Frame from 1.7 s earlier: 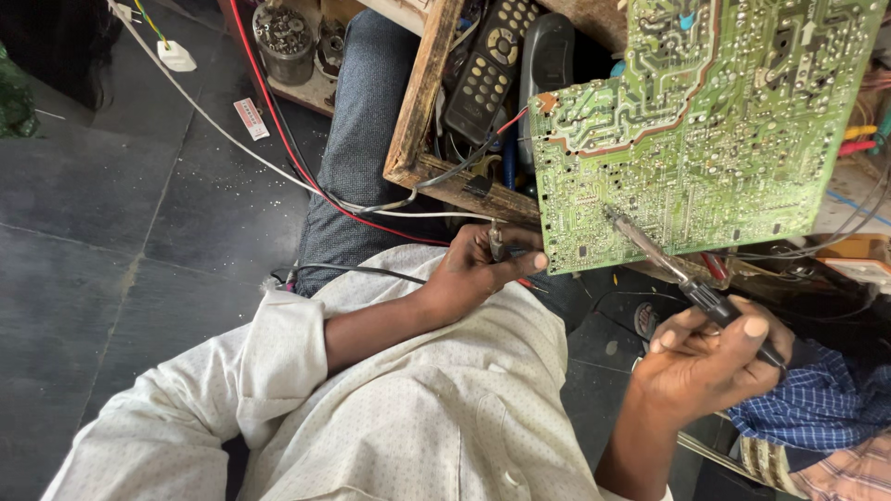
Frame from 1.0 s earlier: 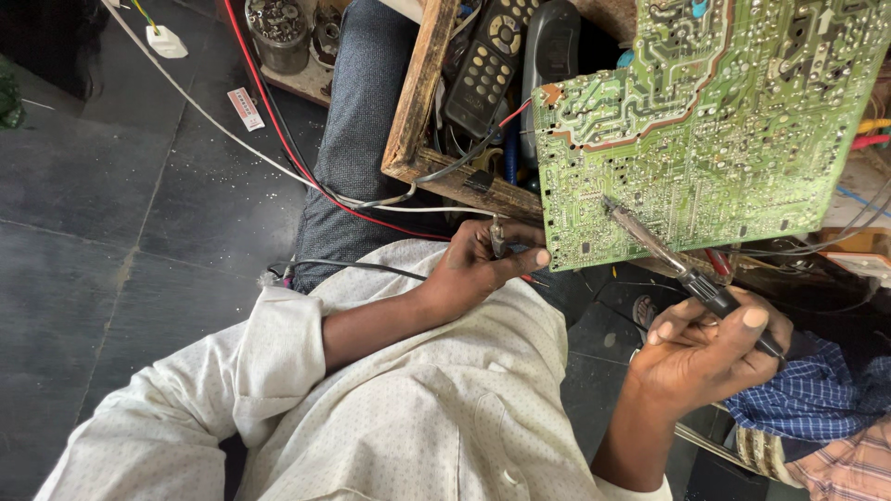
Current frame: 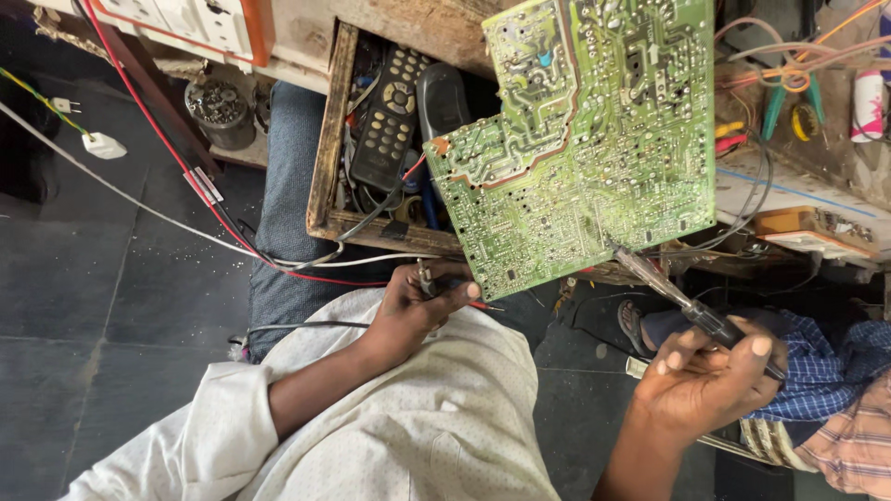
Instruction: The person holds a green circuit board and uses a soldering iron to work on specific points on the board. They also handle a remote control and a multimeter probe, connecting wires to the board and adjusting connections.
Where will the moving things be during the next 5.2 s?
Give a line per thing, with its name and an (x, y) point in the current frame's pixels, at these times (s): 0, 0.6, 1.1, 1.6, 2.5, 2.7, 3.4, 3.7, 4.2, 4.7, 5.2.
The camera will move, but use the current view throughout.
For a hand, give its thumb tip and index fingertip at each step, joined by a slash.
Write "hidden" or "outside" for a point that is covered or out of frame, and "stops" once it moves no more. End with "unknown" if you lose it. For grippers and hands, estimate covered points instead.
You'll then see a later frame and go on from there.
soldering iron with black handle: (695, 309) (665, 294) (663, 292) (670, 297) (659, 295) (658, 295) (659, 292) (642, 290) (631, 291) (628, 288) (618, 297)
right hand: (765, 346)/(721, 336) (728, 322)/(691, 317) (726, 323)/(690, 316) (736, 329)/(697, 319) (721, 322)/(683, 316) (722, 323)/(683, 316) (726, 322)/(690, 313) (699, 324)/(677, 311) (684, 326)/(669, 312) (680, 333)/(649, 311) (666, 340)/(644, 315)

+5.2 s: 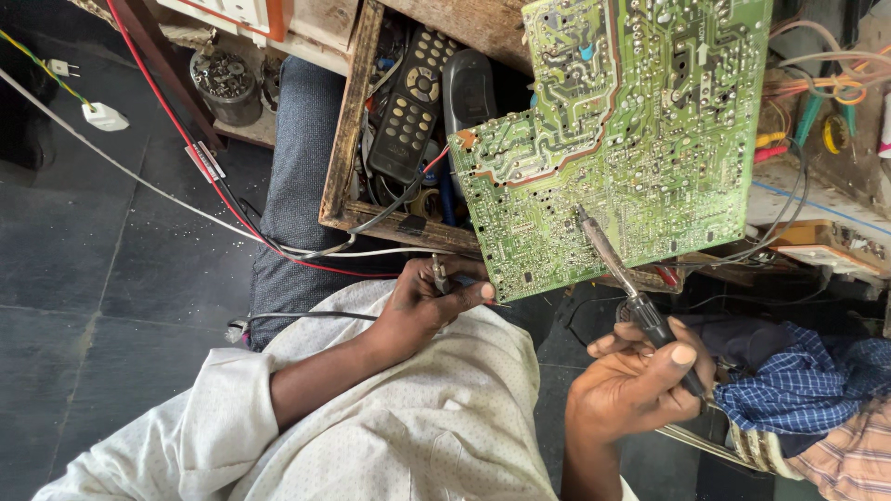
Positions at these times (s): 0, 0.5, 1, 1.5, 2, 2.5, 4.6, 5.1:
black power plug with cord: (440, 277) (442, 274) (443, 273) (443, 274) (442, 274) (443, 274) (150, 2) outside
left hand: (487, 293)/(493, 282) (487, 292)/(494, 281) (488, 293)/(494, 281) (487, 292)/(494, 280) (487, 291)/(495, 280) (490, 291)/(496, 279) outside/(170, 6) outside/(190, 18)
right hand: (689, 350)/(665, 321) (665, 356)/(647, 315) (673, 353)/(652, 317) (676, 353)/(653, 318) (679, 356)/(655, 319) (683, 356)/(658, 322) unknown

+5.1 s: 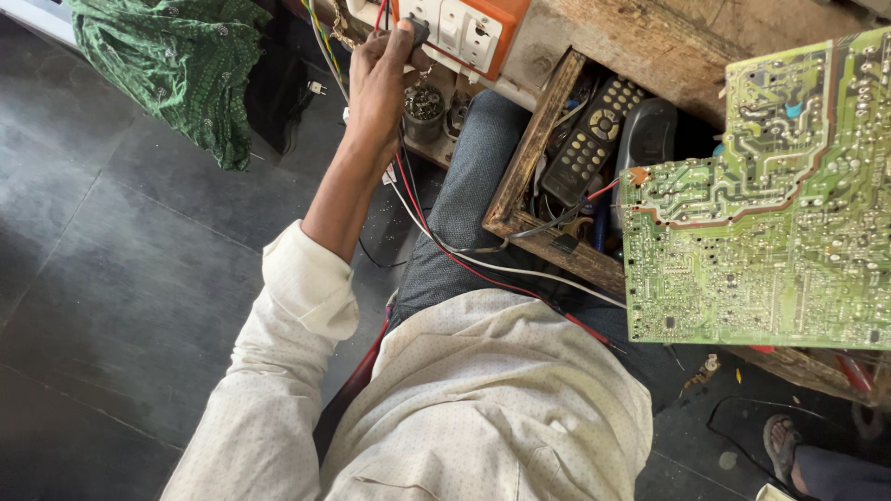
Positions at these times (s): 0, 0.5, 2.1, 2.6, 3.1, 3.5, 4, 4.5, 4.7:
black power plug with cord: (415, 31) hidden hidden (439, 43) stops
left hand: (403, 28)/(426, 49) (410, 11)/(417, 25) (391, 24)/(398, 32) (427, 86)/(411, 52) (475, 315)/(480, 294) (501, 322)/(508, 309) (503, 319)/(510, 302) (498, 313)/(507, 297) (500, 311)/(509, 297)

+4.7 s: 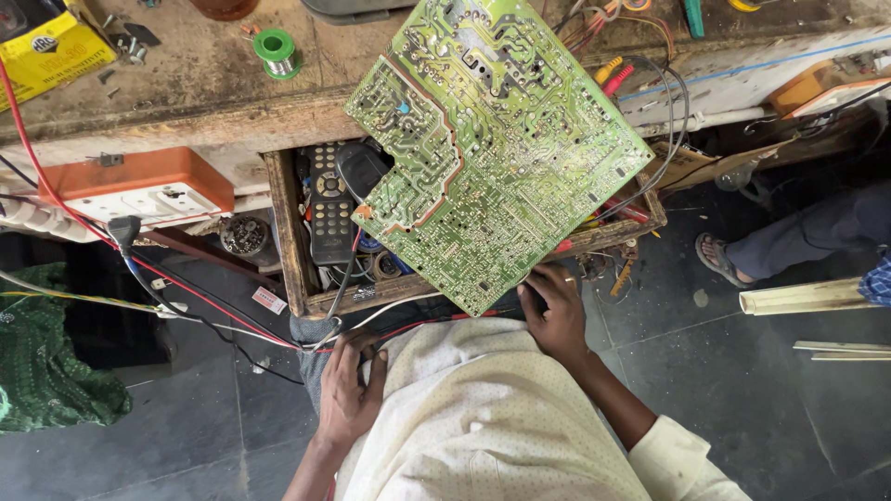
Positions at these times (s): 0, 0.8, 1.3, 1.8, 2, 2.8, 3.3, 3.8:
left hand: (380, 353)/(374, 339) (379, 353)/(372, 336) (379, 354)/(373, 335) (378, 355)/(372, 337) (377, 354)/(371, 336) (378, 355)/(372, 337) (408, 351)/(403, 341) (438, 334)/(430, 321)
right hand: (521, 288)/(522, 274) (522, 288)/(521, 273) (521, 287)/(520, 272) (520, 288)/(519, 271) (521, 288)/(519, 272) (522, 287)/(520, 271) (540, 283)/(531, 274) (550, 284)/(537, 273)

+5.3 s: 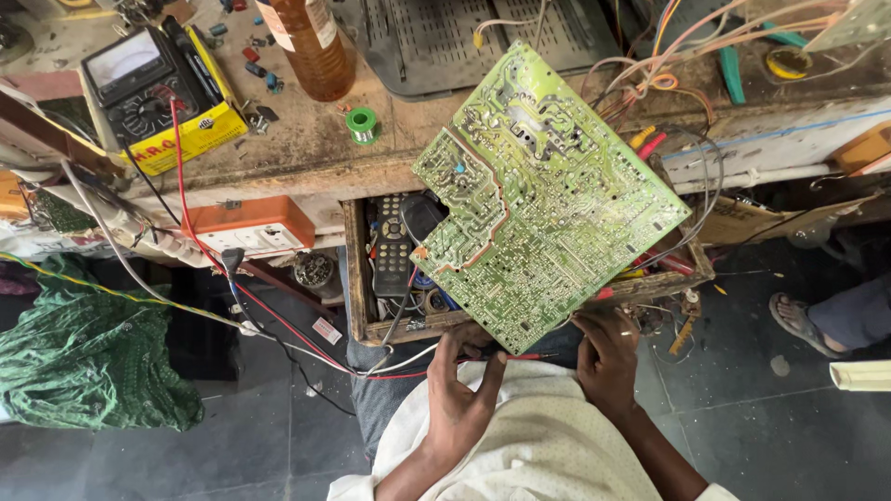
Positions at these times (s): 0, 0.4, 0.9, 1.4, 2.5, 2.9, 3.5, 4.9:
black remote control with beige buttons: (391, 245) (391, 245) (391, 245) (391, 245) (391, 245) (391, 245) (391, 245) (392, 220)
left hand: (501, 356)/(485, 329) (505, 355)/(487, 327) (504, 354)/(488, 329) (504, 351)/(486, 319) (496, 350)/(479, 324) (497, 344)/(480, 318) (498, 349)/(483, 319) (396, 256)/(367, 226)

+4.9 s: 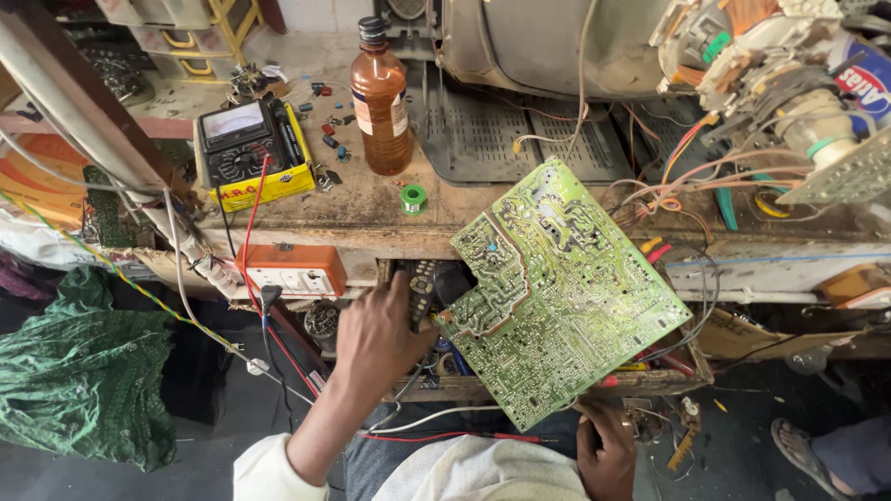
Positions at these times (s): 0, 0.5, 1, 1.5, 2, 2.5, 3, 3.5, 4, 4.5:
black remote control with beige buttons: (419, 292) (360, 316) (433, 436) (449, 453) (447, 476) (449, 451) (447, 452) (448, 446) (442, 444) (441, 441)
left hand: (419, 323)/(398, 294) (325, 349)/(321, 314) (424, 466)/(439, 411) (438, 461)/(436, 424) outside/(438, 456) (428, 480)/(428, 434) (431, 478)/(434, 444) (432, 476)/(431, 427) (429, 479)/(427, 422) (426, 471)/(422, 421)

